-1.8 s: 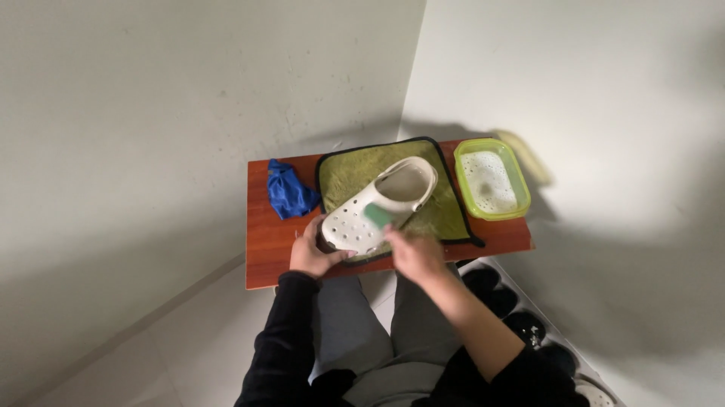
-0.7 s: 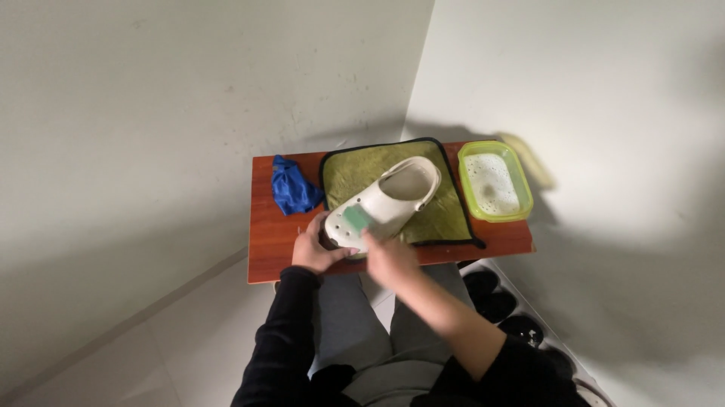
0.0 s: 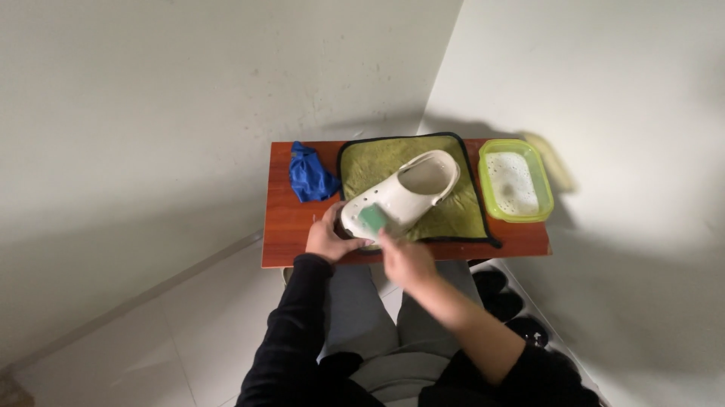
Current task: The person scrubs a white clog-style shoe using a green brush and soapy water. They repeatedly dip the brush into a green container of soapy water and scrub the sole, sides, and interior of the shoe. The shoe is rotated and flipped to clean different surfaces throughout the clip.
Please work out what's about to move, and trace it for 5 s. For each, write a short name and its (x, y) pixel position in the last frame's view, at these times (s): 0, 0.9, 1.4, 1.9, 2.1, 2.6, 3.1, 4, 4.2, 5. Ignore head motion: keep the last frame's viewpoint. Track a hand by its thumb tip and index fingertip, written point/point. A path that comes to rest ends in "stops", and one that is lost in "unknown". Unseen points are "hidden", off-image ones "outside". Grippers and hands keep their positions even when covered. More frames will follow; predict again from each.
green scrub brush: (378, 225) (428, 214) (354, 232) (381, 187) (350, 221) (430, 220) (515, 203) (457, 210) (470, 203) (462, 232)
left hand: (370, 241)/(347, 199) (367, 241)/(346, 200) (362, 241)/(343, 201) (365, 245)/(344, 205) (363, 239)/(340, 203) (363, 247)/(343, 200) (432, 207)/(428, 209) (437, 228)/(429, 221) (436, 237)/(422, 219) (441, 243)/(423, 217)
right hand: (382, 248)/(374, 237) (423, 234)/(421, 231) (366, 255)/(356, 235) (383, 217)/(383, 196) (360, 244)/(355, 226) (433, 231)/(434, 229) (515, 213)/(519, 210) (467, 222)/(463, 224) (485, 213)/(480, 217) (476, 248)/(472, 251)

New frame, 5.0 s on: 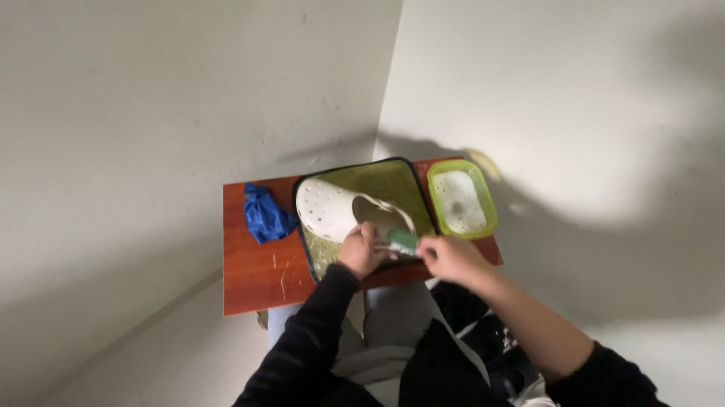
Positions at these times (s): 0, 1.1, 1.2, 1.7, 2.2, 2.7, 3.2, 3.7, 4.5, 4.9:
white clog shoe: (352, 216) (345, 214) (344, 216) (347, 220) (338, 224) (340, 221) (341, 222) (346, 226) stops
green scrub brush: (410, 245) (440, 212) (426, 223) (429, 216) (385, 246) (380, 226) (377, 239) (458, 194) (393, 211) (377, 228)
left hand: (395, 256)/(375, 233) (396, 248)/(387, 239) (393, 247)/(388, 241) (388, 247)/(383, 240) (362, 216)/(363, 200) (362, 232)/(366, 198) (363, 229)/(368, 198) (356, 215)/(349, 195) (347, 206)/(352, 198) (342, 205)/(350, 199)
right hand: (424, 259)/(422, 262) (450, 223)/(449, 224) (432, 236)/(433, 239) (434, 232)/(431, 234) (383, 240)/(380, 244) (388, 225)/(385, 234) (385, 247)/(379, 253) (457, 202)/(459, 205) (396, 222)/(398, 215) (382, 244)/(378, 236)

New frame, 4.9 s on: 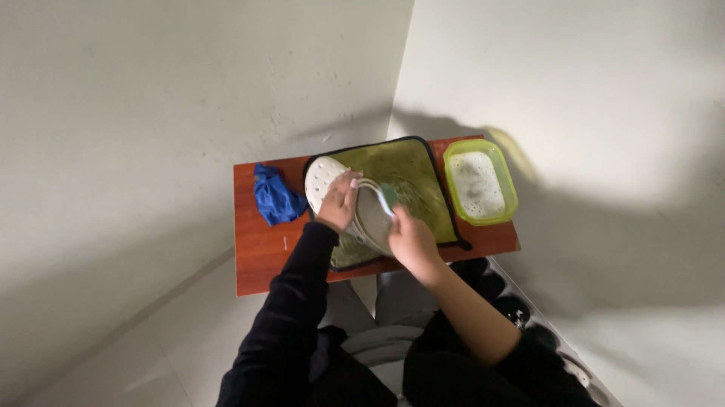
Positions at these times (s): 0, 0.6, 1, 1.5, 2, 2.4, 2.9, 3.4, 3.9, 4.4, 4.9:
green scrub brush: (391, 205) (389, 216) (367, 211) (369, 202) (370, 202) (369, 219) (392, 244) (386, 223) (384, 209) (388, 201) (413, 228)
right hand: (395, 222)/(392, 214) (396, 237)/(393, 232) (374, 227)/(367, 221) (378, 222)/(370, 215) (379, 225)/(375, 218) (379, 231)/(376, 229) (398, 244)/(400, 249) (398, 239)/(392, 235) (407, 232)/(388, 216) (412, 211)/(392, 213) (428, 239)/(423, 242)

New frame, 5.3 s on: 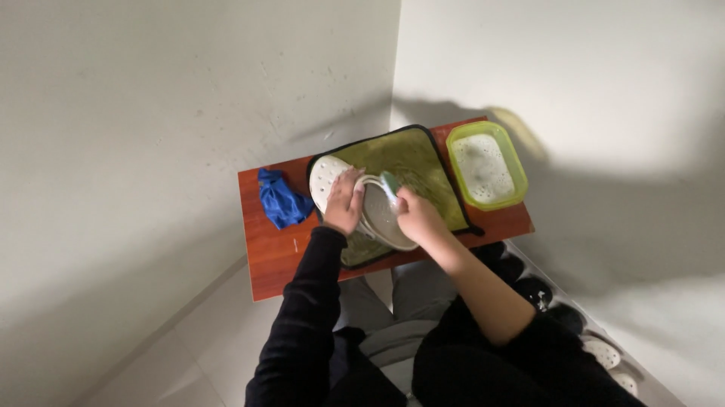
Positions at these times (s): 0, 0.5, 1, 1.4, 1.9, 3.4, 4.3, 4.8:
white clog shoe: (361, 203) (361, 203) (361, 207) (362, 215) (376, 211) (376, 211) (367, 205) (386, 191)
green scrub brush: (393, 191) (397, 193) (438, 193) (425, 188) (446, 207) (447, 208) (511, 178) (472, 171)
left hand: (362, 185)/(363, 170) (361, 185)/(363, 171) (359, 183)/(360, 170) (351, 181)/(345, 166) (305, 157)/(298, 150) (420, 255)/(417, 242) (402, 249)/(396, 227) (395, 238)/(385, 222)
right hand: (398, 204)/(394, 200) (399, 224)/(394, 210) (443, 212)/(440, 202) (425, 204)/(426, 190) (307, 256)/(313, 239) (461, 224)/(465, 215) (509, 197)/(510, 197) (487, 192)/(474, 187)

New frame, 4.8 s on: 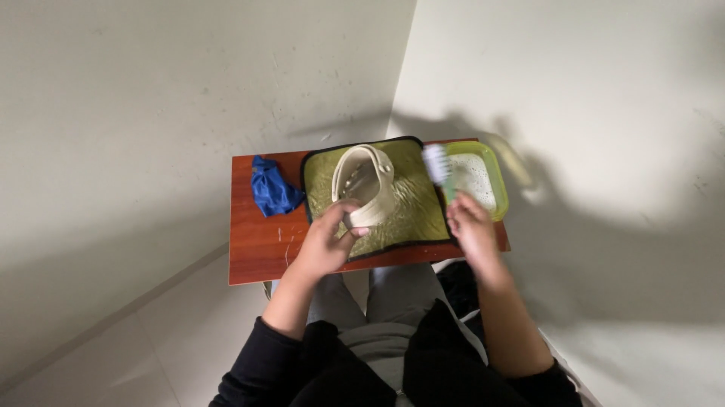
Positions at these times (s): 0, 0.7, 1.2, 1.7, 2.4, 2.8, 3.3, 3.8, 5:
green scrub brush: (443, 176) (387, 218) (394, 200) (376, 230) (394, 200) (392, 208) (388, 206) (391, 208) (381, 215)
left hand: (366, 230)/(358, 214) (356, 225)/(357, 215) (357, 221)/(355, 208) (355, 222)/(353, 207) (365, 226)/(356, 193) (365, 224)/(340, 211) (368, 234)/(351, 208) (358, 230)/(340, 205) (344, 230)/(335, 202)
right hand: (457, 203)/(447, 196) (402, 250)/(394, 233) (408, 225)/(404, 213) (398, 249)/(393, 237) (408, 227)/(404, 227) (411, 236)/(402, 243) (404, 226)/(405, 238) (398, 226)/(409, 233) (396, 232)/(401, 252)

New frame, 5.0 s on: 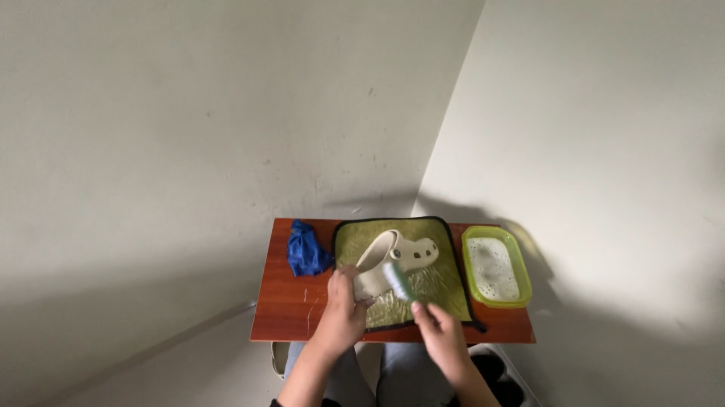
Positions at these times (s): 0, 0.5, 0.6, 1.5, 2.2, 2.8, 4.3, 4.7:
green scrub brush: (403, 288) (387, 299) (390, 299) (401, 298) (430, 279) (424, 282) (425, 282) (411, 295)
left hand: (365, 300)/(361, 273) (364, 302)/(361, 283) (368, 301)/(361, 280) (373, 304)/(358, 277) (372, 306)/(358, 280) (369, 312)/(358, 285) stops
right hand: (414, 309)/(418, 330) (399, 321)/(413, 342) (404, 317)/(416, 339) (409, 316)/(421, 341) (436, 297)/(443, 305) (430, 301)/(434, 320) (435, 298)/(442, 321) (420, 313)/(433, 341)

